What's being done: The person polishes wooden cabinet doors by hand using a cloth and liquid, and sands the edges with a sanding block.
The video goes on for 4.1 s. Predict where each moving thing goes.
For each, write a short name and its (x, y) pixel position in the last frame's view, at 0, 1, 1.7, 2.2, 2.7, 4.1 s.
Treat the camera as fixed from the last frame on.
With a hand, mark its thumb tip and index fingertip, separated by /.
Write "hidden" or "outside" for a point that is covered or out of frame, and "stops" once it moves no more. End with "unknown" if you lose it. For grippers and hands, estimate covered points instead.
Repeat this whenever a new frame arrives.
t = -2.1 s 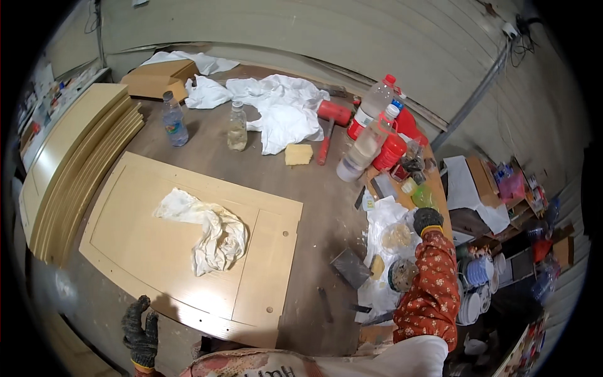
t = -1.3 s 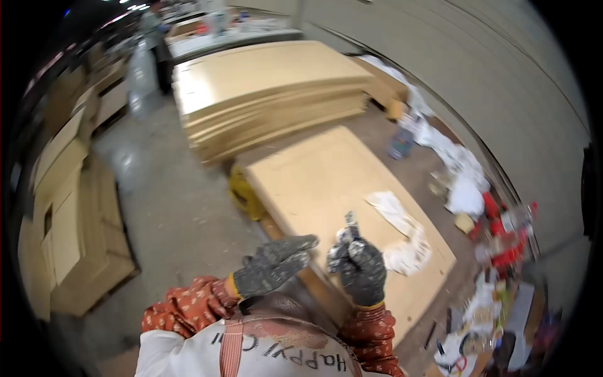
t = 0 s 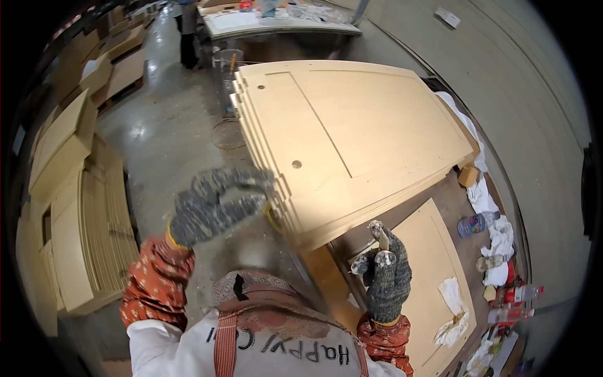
small tan sanding piece: (381, 238) (331, 217) (331, 221) (333, 229) (325, 236) (312, 252)
left hand: (258, 210)/(267, 186) (283, 181)/(310, 146) (287, 179)/(313, 148) (287, 183)/(314, 151) (289, 185)/(316, 152) (291, 190)/(319, 154)
right hand: (381, 250)/(371, 232) (319, 235)/(341, 218) (327, 249)/(341, 221) (325, 262)/(336, 219) (319, 266)/(333, 225) (306, 279)/(318, 246)

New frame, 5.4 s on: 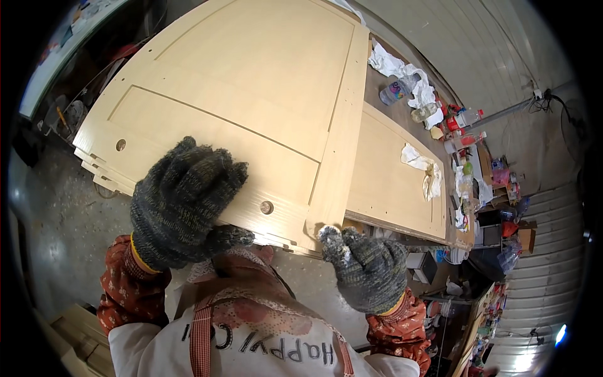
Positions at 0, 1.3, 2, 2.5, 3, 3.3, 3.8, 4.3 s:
small tan sanding piece: (319, 231) (325, 203) (323, 193) (319, 202) (327, 201) (323, 220) (319, 235) (320, 239)
right hand: (342, 258)/(326, 228) (351, 205)/(346, 192) (355, 190)/(351, 186) (347, 205)/(338, 189) (356, 210)/(349, 190) (334, 243)/(331, 220) (341, 257)/(333, 234) (344, 258)/(333, 236)

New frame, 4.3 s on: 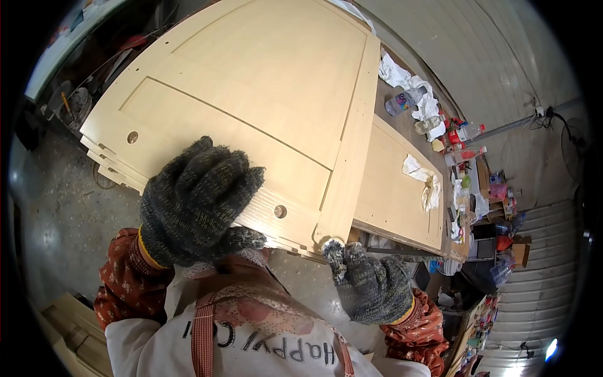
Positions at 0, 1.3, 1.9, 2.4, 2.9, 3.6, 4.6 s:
small tan sanding piece: (324, 243) (327, 230) (305, 259) (350, 250) (285, 237) hidden (359, 204)
light wooden cabinet door: (254, 104) (254, 104) (254, 104) (254, 104) (254, 104) (246, 83) (262, 84)
left hand: (262, 236)/(253, 173) (255, 235)/(251, 169) (257, 230)/(253, 168) (285, 240)/(284, 172) (161, 186)/(154, 143) (112, 124)/(113, 101) (92, 146)/(92, 130)
right hand: (346, 263)/(337, 241) (349, 262)/(337, 232) (334, 277)/(323, 260) (357, 272)/(361, 252) (337, 249)/(327, 226) (375, 219)/(379, 194) (371, 233)/(375, 208)

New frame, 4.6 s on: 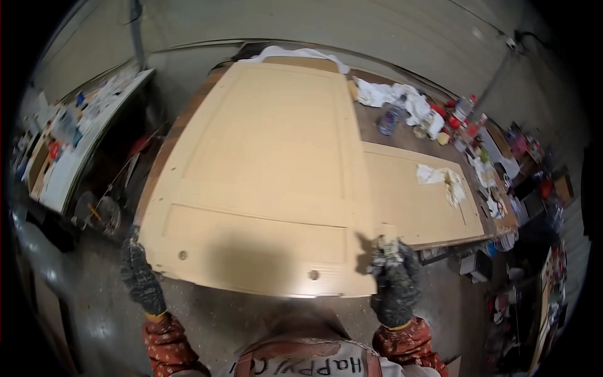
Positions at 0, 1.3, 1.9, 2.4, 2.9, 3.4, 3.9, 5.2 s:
stained white cloth: (445, 182) (438, 185) (459, 191) (419, 169) (291, 240) (350, 235) (345, 231) (446, 180)
small tan sanding piece: (381, 242) (489, 233) hidden hidden hidden hidden hidden hidden
light wooden cabinet door: (269, 170) (259, 153) stops
left hand: (142, 257)/(137, 243) (449, 199)/(442, 175) (452, 190)/(444, 186) (382, 290)/(382, 289) (361, 284)/(348, 276) (371, 288)/(353, 280) (367, 293)/(344, 283) (389, 180)/(388, 169)
right hand: (398, 261)/(396, 239) (490, 241)/(488, 237) (465, 195)/(462, 179) (424, 170)/(430, 134) (251, 257)/(234, 253) (293, 265)/(278, 261) (296, 262)/(277, 258) (478, 212)/(478, 209)

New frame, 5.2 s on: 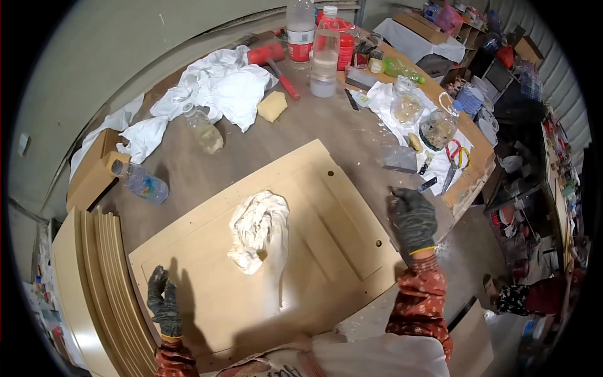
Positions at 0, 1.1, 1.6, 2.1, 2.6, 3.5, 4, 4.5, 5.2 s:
thin dark scraper blade: (393, 193) hidden hidden outside outside outside outside outside (120, 356)
left hand: (171, 282)/(163, 268) (209, 281)/(197, 260) outside outside outside stops
right hand: (390, 203)/(390, 193) (270, 242)/(249, 233) (146, 373)/(140, 374) (123, 374)/(119, 375) outside/(119, 376) (124, 376)/(119, 375) outside/(125, 374) (115, 375)/(116, 370) (125, 349)/(117, 352)

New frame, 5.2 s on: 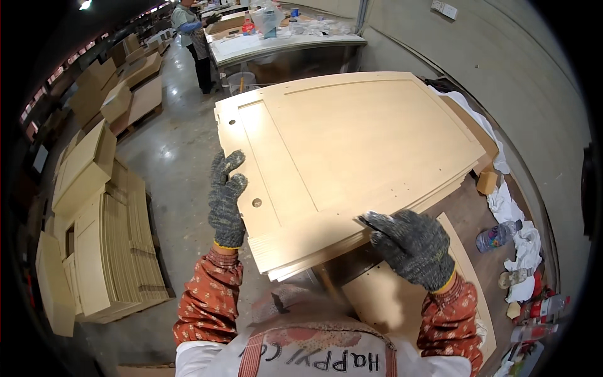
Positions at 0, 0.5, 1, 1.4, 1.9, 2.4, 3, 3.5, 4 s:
stained white cloth: (481, 332) (481, 332) (481, 332) (481, 332) (476, 332) (490, 302) (476, 299) (481, 309) (483, 297)
plastic bottle with blue label: (497, 237) (497, 237) (497, 237) (497, 237) (497, 237) (488, 223) (494, 263) (488, 269) (496, 241)
thin dark scraper blade: (360, 221) (449, 303) (461, 332) (469, 353) outside outside outside hidden hidden
left hand: (239, 179)/(241, 160) (243, 171)/(253, 154) (279, 208)/(290, 197) (408, 286)/(448, 260) (455, 264)/(472, 242) (484, 227)/(487, 217) (483, 268)/(498, 263) (487, 276)/(496, 268) (487, 260)/(495, 246)
right hand: (376, 238)/(368, 220) (447, 313)/(452, 302) (460, 342)/(466, 334) (467, 361)/(473, 356) (451, 332)/(475, 326) (475, 302)/(481, 293) (464, 300)/(467, 291) (478, 293)/(487, 288) (478, 275)/(488, 270)

